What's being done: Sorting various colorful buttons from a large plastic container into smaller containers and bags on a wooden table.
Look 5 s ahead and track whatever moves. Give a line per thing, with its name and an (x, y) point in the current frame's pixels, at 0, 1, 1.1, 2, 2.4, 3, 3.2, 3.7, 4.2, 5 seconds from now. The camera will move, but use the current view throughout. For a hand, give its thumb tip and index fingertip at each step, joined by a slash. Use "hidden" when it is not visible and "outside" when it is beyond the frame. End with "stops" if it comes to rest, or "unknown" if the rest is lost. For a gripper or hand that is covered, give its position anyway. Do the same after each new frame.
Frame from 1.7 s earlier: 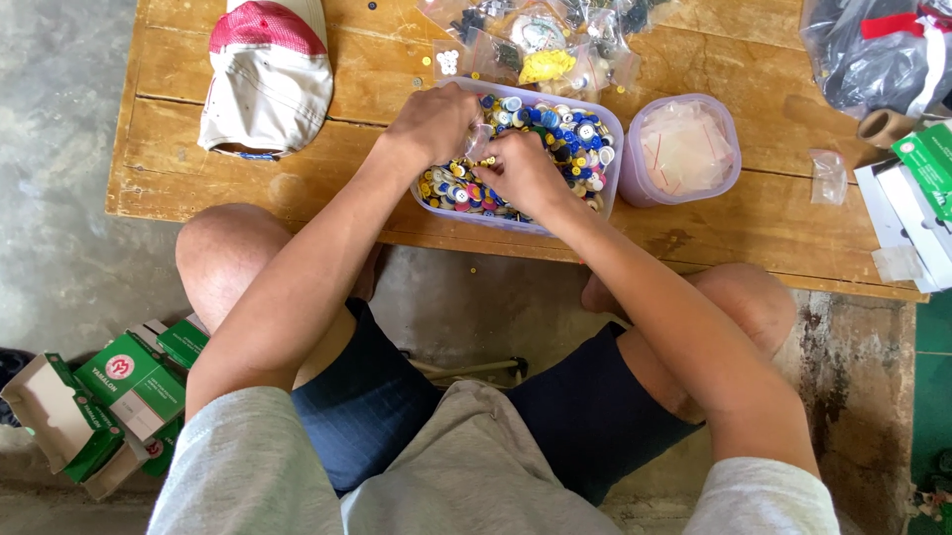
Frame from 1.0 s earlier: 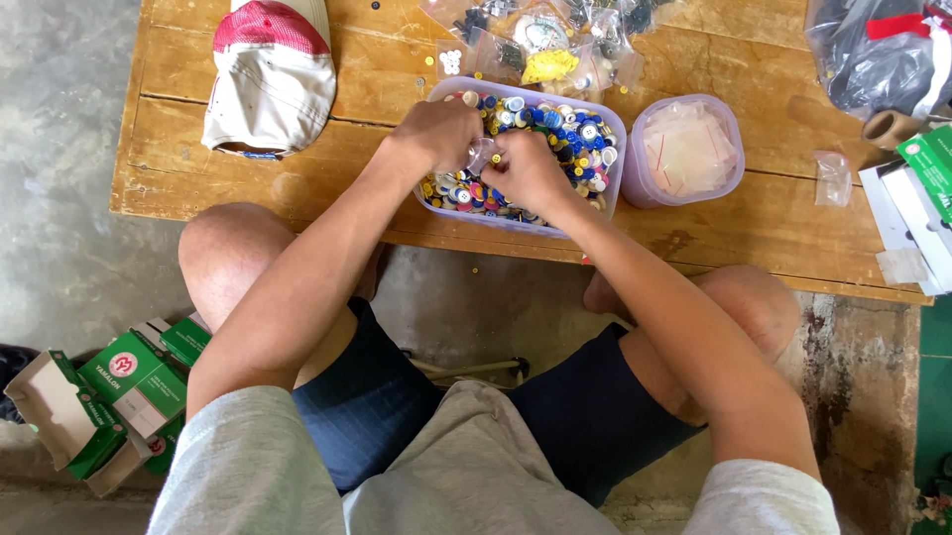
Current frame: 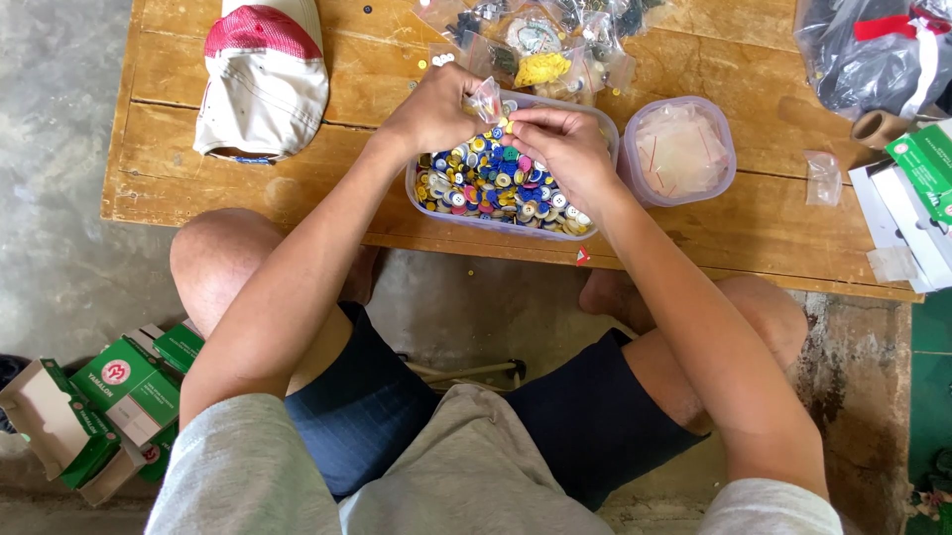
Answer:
small clear zip bag of yellow buttons: (485, 101) (495, 110) (495, 109) (510, 128) (492, 99) (476, 152) (476, 156) (484, 142) (496, 111) (496, 108)
few small yellow buttons: hidden hidden hidden hidden hidden hidden hidden (564, 155) (521, 152) (523, 137)
left hand: (502, 123)/(500, 121) (510, 147)/(507, 128) (517, 146)/(512, 129) (521, 147)/(505, 153) (498, 122)/(499, 109) (457, 170)/(466, 151) (446, 162)/(462, 157) (467, 165)/(482, 150) (502, 135)/(512, 128) (517, 136)/(513, 127)
right hand: (513, 130)/(509, 114) (524, 134)/(508, 117) (520, 134)/(503, 118) (531, 119)/(511, 93) (531, 171)/(520, 173) (524, 171)/(525, 165) (524, 160)/(533, 160) (561, 165)/(547, 167) (523, 148)/(506, 148) (527, 127)/(523, 127)

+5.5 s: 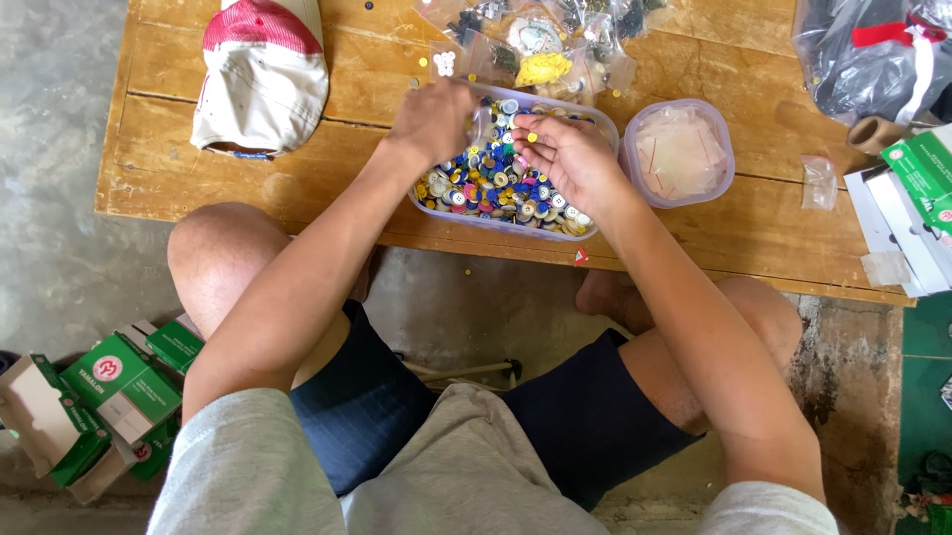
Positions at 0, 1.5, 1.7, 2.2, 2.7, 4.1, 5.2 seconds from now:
small clear zip bag of yellow buttons: (480, 126) (488, 137) (496, 111) (500, 112) (494, 111) (457, 120) (445, 77)
left hand: (464, 131)/(464, 137) (471, 158)/(474, 149) (499, 139)/(508, 123) (516, 137)/(514, 131) (506, 147)/(502, 120) (496, 49)/(422, 36) (473, 68)/(461, 69)
right hand: (530, 124)/(515, 120) (526, 128)/(512, 126) (532, 133)/(512, 133) (526, 129)/(513, 129) (543, 125)/(525, 110) (565, 179)/(556, 172) (487, 160)/(483, 147)

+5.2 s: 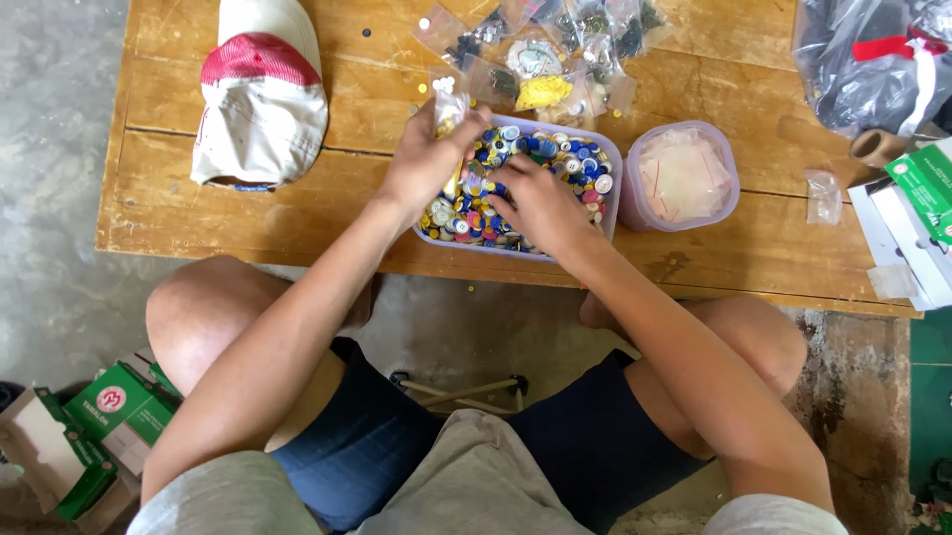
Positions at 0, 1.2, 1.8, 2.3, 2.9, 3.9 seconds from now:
small clear zip bag of yellow buttons: (449, 119) (491, 193) (493, 186) (492, 190) (485, 177) (486, 176)
left hand: (478, 111)/(464, 108) (473, 205)/(492, 185) (477, 199)/(494, 183) (480, 205)/(491, 183) (487, 194)/(492, 172) (465, 188)/(482, 176)
right hand: (492, 194)/(488, 181) (526, 199)/(516, 198) (528, 190)/(518, 186) (522, 192)/(512, 194) (497, 204)/(491, 194) (519, 189)/(507, 185)

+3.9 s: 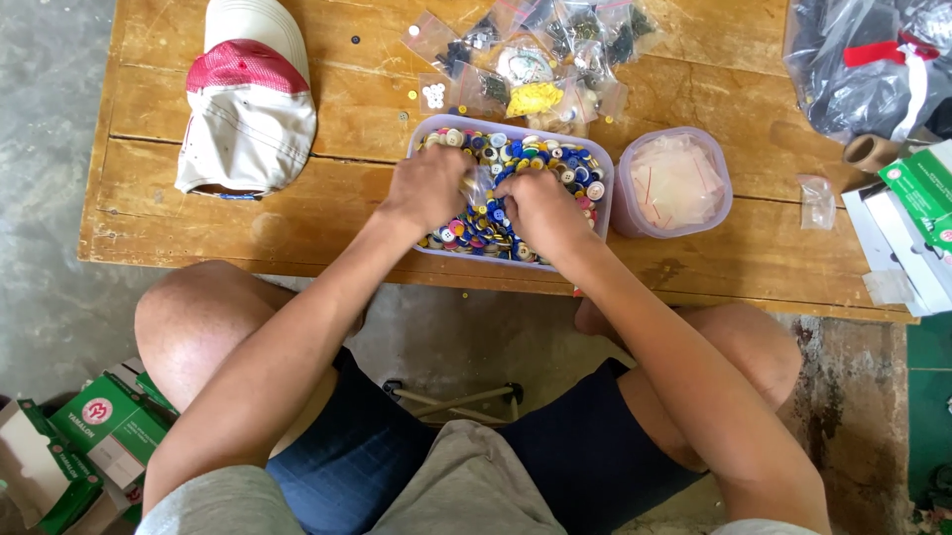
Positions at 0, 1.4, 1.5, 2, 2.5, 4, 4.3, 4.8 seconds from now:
small clear zip bag of yellow buttons: (474, 184) (482, 210) (482, 210) (478, 192) (477, 173) (482, 186) (484, 197) (496, 217)
left hand: (453, 196)/(470, 183) (457, 210)/(478, 201) (457, 207)/(478, 199) (463, 204)/(476, 182) (480, 190)/(483, 169) (483, 203)/(489, 176) (480, 214)/(496, 189) (479, 228)/(494, 214)
right hand: (508, 197)/(496, 193) (507, 216)/(499, 211) (503, 215)/(499, 216) (518, 210)/(513, 207) (498, 217)/(494, 212) (507, 216)/(499, 214) (514, 232)/(505, 232) (515, 237)/(516, 231)

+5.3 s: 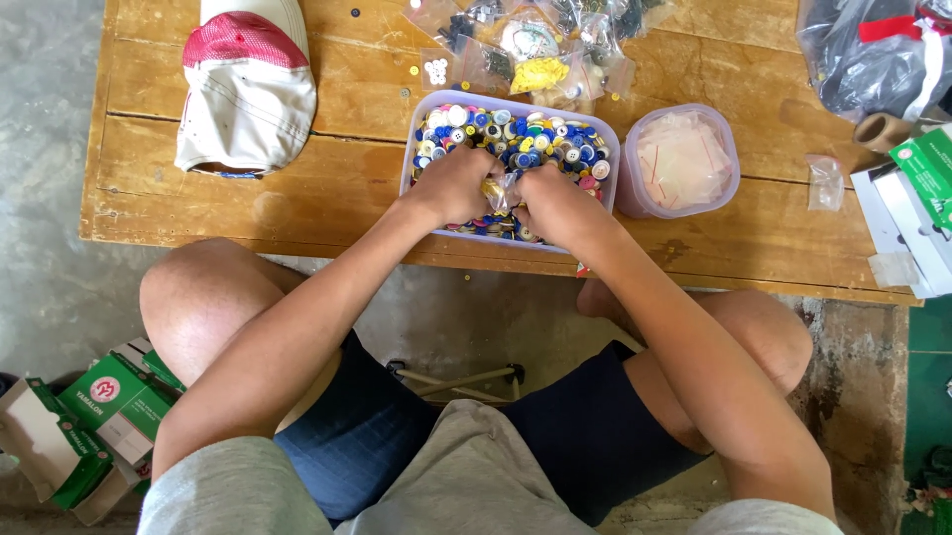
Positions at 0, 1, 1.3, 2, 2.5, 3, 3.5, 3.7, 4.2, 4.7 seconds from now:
small clear zip bag of yellow buttons: (498, 192) (504, 192) (504, 188) (488, 126) (490, 126) (498, 138) (510, 157) (512, 150) (513, 145) (513, 141)
handful of small yellow buttons: hidden hidden hidden (519, 147) (522, 144) (538, 154) (543, 137) (534, 135) (527, 136) hidden
left hand: (491, 210)/(498, 187) (490, 206)/(502, 187) (496, 204)/(506, 185) (513, 147)/(507, 143) (522, 148)/(512, 136) (510, 156)/(520, 142) (527, 184)/(517, 169) (538, 177)/(524, 167) (531, 165)/(530, 151) (539, 154)/(535, 146)
right hand: (521, 215)/(521, 205) (515, 214)/(515, 203) (513, 206)/(511, 202) (526, 150)/(521, 137) (524, 145)/(515, 136) (545, 149)/(520, 128) (553, 143)/(536, 102) (543, 138)/(518, 104) (545, 152)/(511, 112) (540, 126)/(528, 93)

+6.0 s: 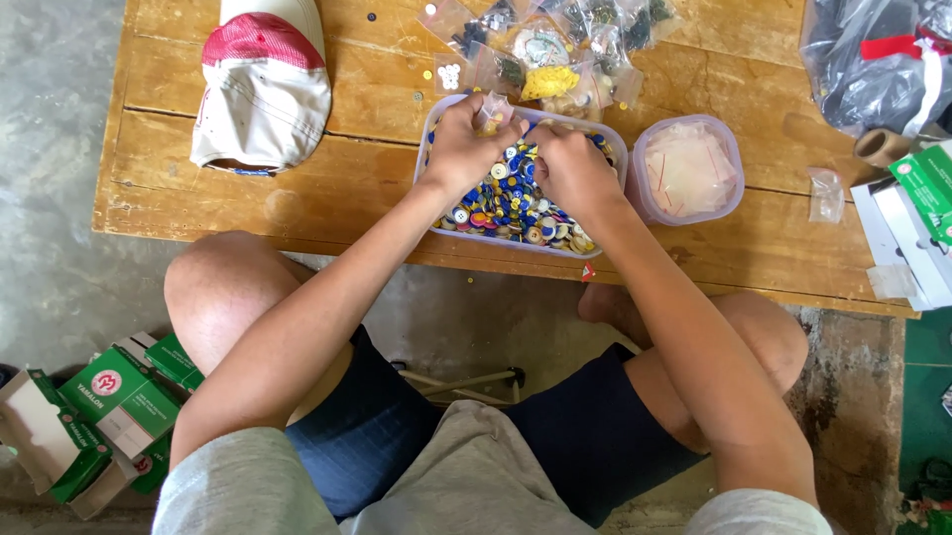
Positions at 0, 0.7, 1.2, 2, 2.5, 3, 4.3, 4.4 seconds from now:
small clear zip bag of yellow buttons: (492, 113) (500, 117) (501, 120) (495, 127) (502, 126) (511, 115) (510, 137) (516, 143)
small yellow button: hidden hidden hidden hidden hidden (548, 140) (550, 115) (541, 126)
left hand: (527, 120)/(508, 124) (534, 128)/(520, 126) (535, 132)/(519, 133) (524, 118)/(522, 141) (527, 129)/(527, 138) (546, 128)/(546, 127) (533, 154)/(538, 146) (550, 155)/(536, 159)
right hand: (549, 161)/(535, 146) (548, 156)/(546, 153) (556, 165)/(533, 147) (557, 169)/(545, 167) (542, 154)/(540, 156) (551, 137)/(544, 119) (555, 124)/(550, 104) (548, 132)/(541, 117)

